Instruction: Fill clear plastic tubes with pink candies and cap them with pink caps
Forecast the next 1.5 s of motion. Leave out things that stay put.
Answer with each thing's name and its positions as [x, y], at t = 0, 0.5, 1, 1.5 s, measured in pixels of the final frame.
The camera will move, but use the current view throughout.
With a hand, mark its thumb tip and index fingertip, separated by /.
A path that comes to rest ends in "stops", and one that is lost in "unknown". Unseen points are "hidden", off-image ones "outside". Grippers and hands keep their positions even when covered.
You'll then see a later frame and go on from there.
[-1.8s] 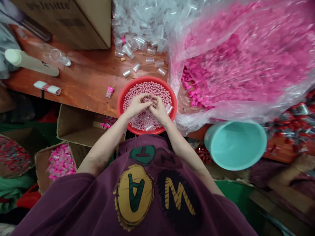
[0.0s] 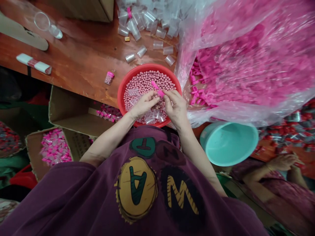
clear plastic tube: [157, 96] [159, 98] [157, 101] [152, 104]
pink cap with loop: [159, 91] [161, 94] [160, 97] [153, 100]
left hand: [164, 96]/[161, 97] [164, 100]/[162, 100] [163, 105]/[159, 102] [157, 107]/[153, 106]
right hand: [164, 95]/[158, 91] [166, 99]/[160, 95] [163, 103]/[159, 97] [156, 107]/[152, 101]

